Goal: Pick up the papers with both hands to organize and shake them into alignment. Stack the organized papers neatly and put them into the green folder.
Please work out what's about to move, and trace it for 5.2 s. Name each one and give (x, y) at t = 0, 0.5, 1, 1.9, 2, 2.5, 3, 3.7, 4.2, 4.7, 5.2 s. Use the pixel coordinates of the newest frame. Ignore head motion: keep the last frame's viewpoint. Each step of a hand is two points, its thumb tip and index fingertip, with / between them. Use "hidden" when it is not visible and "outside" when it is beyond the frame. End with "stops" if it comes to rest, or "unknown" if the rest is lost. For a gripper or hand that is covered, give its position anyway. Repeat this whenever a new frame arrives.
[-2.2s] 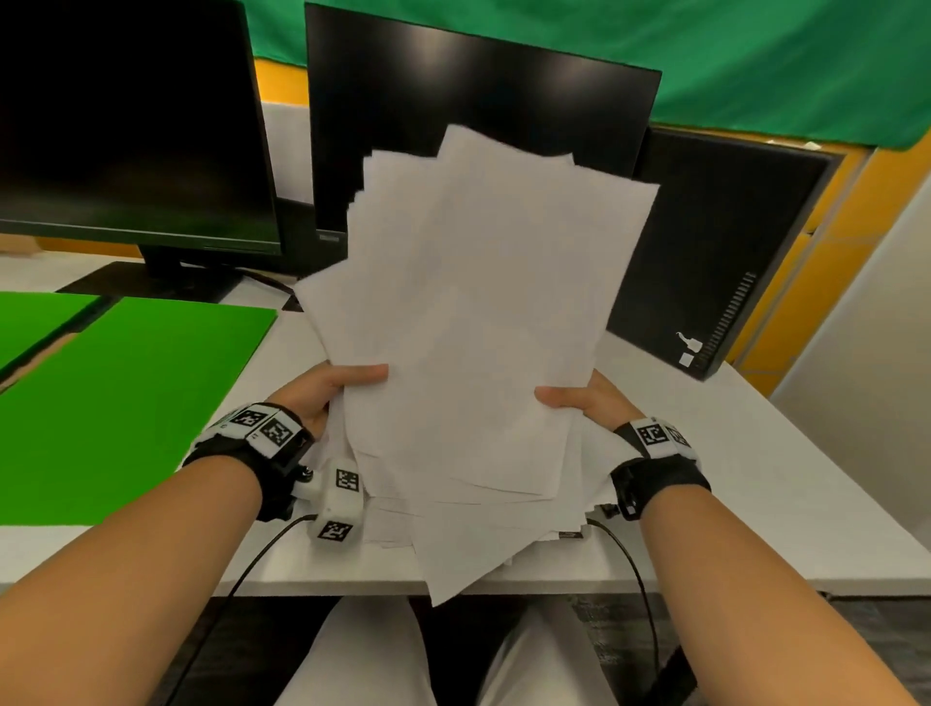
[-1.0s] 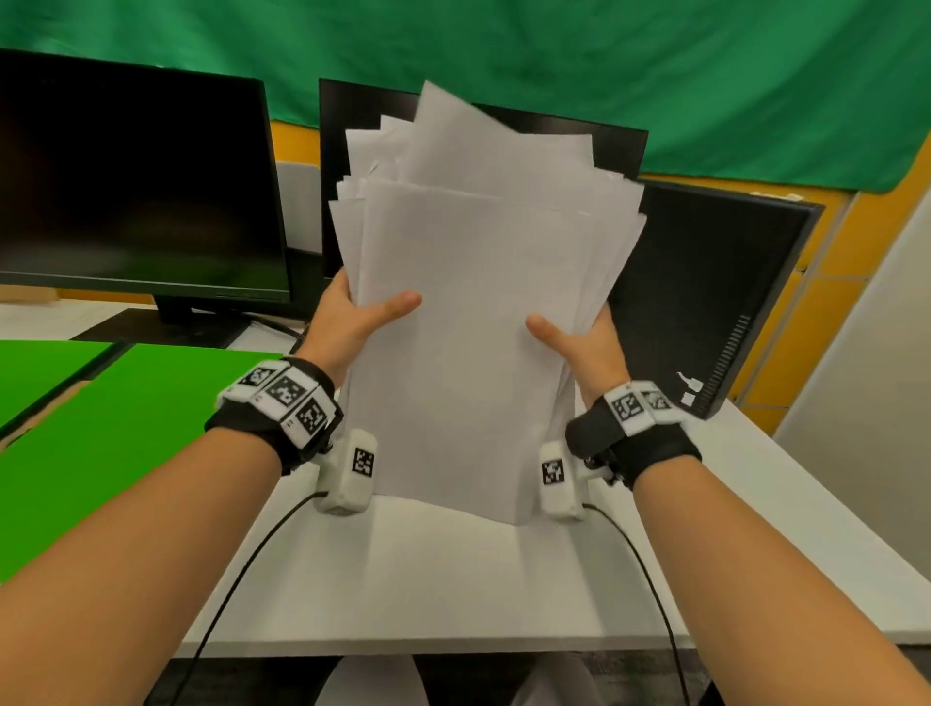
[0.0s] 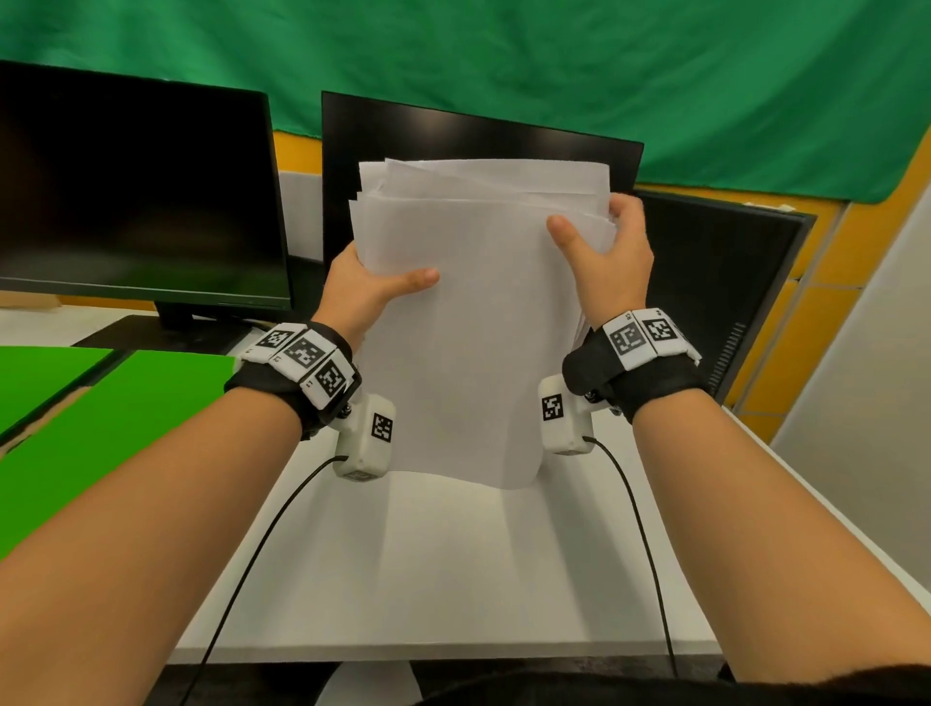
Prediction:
stack of white papers: (474, 323) (463, 321) (462, 334) (464, 347) (464, 335) (462, 337) (469, 341) (457, 343) (462, 329) (462, 358) (473, 372)
left hand: (439, 270)/(406, 232) (421, 279)/(399, 243) (426, 277)/(405, 243) (426, 311)/(405, 280) (419, 304)/(400, 279) (399, 157)/(389, 193) (377, 165)/(376, 186) (411, 332)/(394, 313) (413, 372)/(394, 351) (407, 293)/(411, 260) (376, 329)/(378, 303)
right hand: (553, 217)/(595, 190) (569, 194)/(599, 149) (554, 205)/(565, 208) (507, 323)/(527, 310) (512, 321)/(528, 310) (572, 182)/(575, 209) (590, 191)/(572, 210) (510, 317)/(525, 314) (501, 358)/(517, 353) (523, 306)/(526, 309) (586, 322)/(600, 304)

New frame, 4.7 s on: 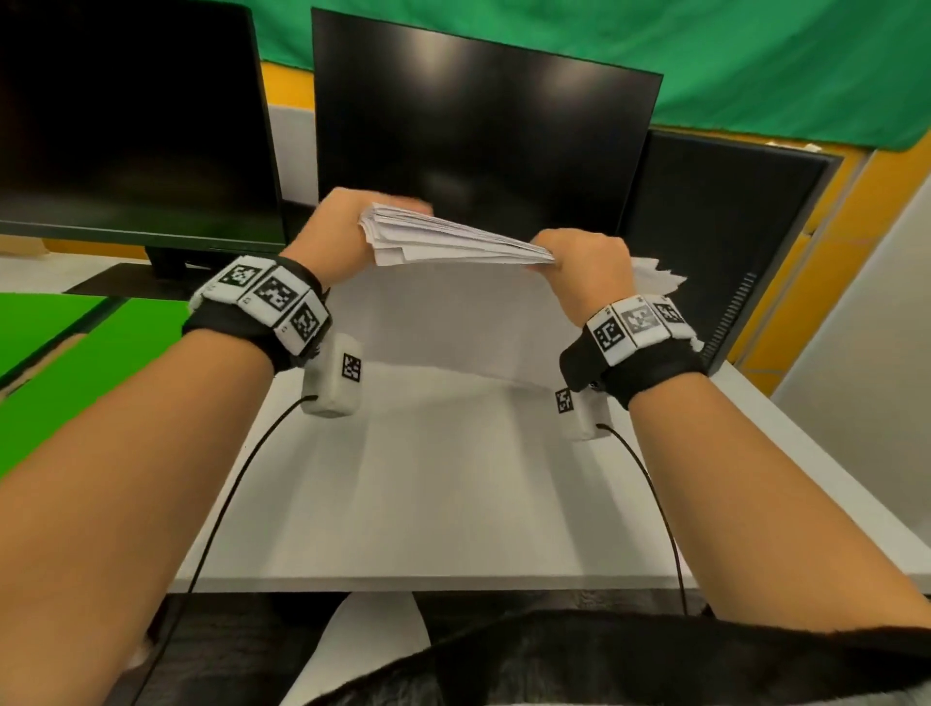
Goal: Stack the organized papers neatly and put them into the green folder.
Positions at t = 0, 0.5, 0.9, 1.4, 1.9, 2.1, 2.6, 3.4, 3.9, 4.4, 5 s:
stack of white papers: (465, 303) (477, 316) (467, 333) (471, 335) (470, 252) (466, 246) (475, 284) (463, 285) (467, 276) (462, 281) (465, 315)
left hand: (408, 231)/(412, 197) (376, 270)/(378, 242) (371, 346)/(371, 317) (354, 287)/(310, 237) (407, 217)/(409, 196) (393, 233)/(383, 200) (438, 218)/(380, 148) (407, 133)/(379, 111) (420, 249)/(400, 222) (406, 299)/(392, 272) (389, 258)/(393, 236)
right hand: (530, 247)/(532, 252) (595, 265)/(610, 246) (559, 350)/(577, 324) (588, 305)/(601, 287) (573, 194)/(670, 123) (538, 247)/(554, 238) (535, 215)/(586, 181) (580, 107)/(587, 109) (512, 265)/(529, 248) (515, 305)/(525, 287) (562, 250)/(603, 183)

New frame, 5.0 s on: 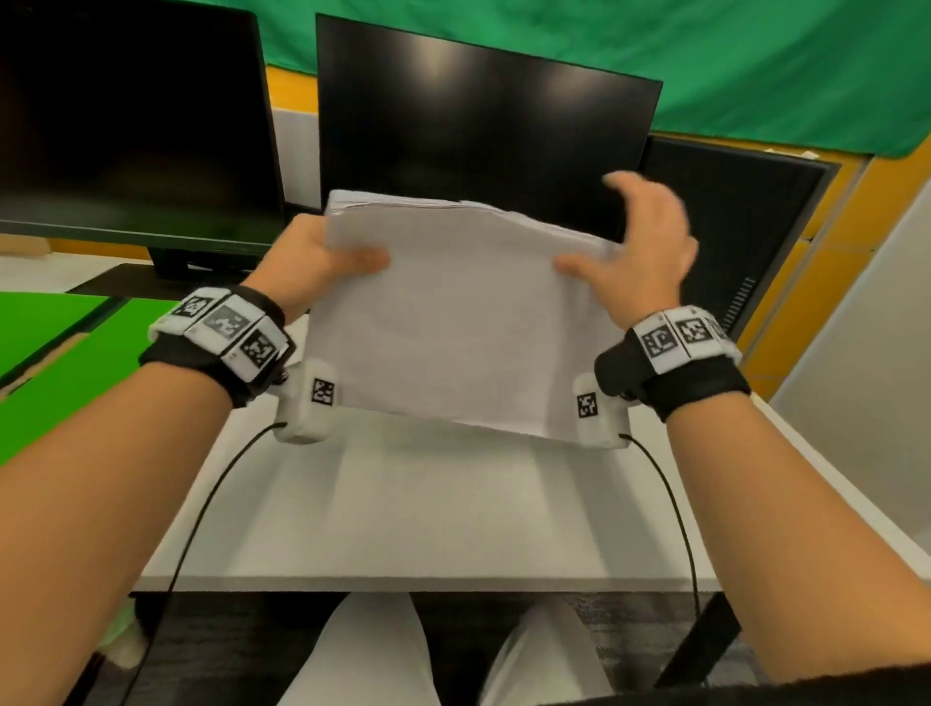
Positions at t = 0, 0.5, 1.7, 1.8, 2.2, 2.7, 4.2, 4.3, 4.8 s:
stack of white papers: (465, 317) (467, 305) (460, 284) (459, 295) (461, 296) (414, 265) (281, 438) (299, 455) hidden
green folder: (70, 357) (70, 357) (70, 357) (70, 357) (70, 357) outside (143, 446) (184, 440) (230, 454)
left hand: (391, 260)/(395, 238) (358, 285)/(361, 260) (407, 286)/(396, 260) (407, 309)/(394, 282) (408, 320)/(395, 296) (186, 444)/(136, 438) outside/(15, 347) outside/(93, 343) (215, 478)/(212, 440)
right hand: (562, 254)/(603, 187) (573, 313)/(580, 296) (524, 287)/(536, 266) (514, 312)/(528, 290) (502, 346)/(512, 334) (452, 307)/(460, 292) (362, 432)/(371, 411) (370, 407)/(385, 396) (368, 454)/(360, 419)

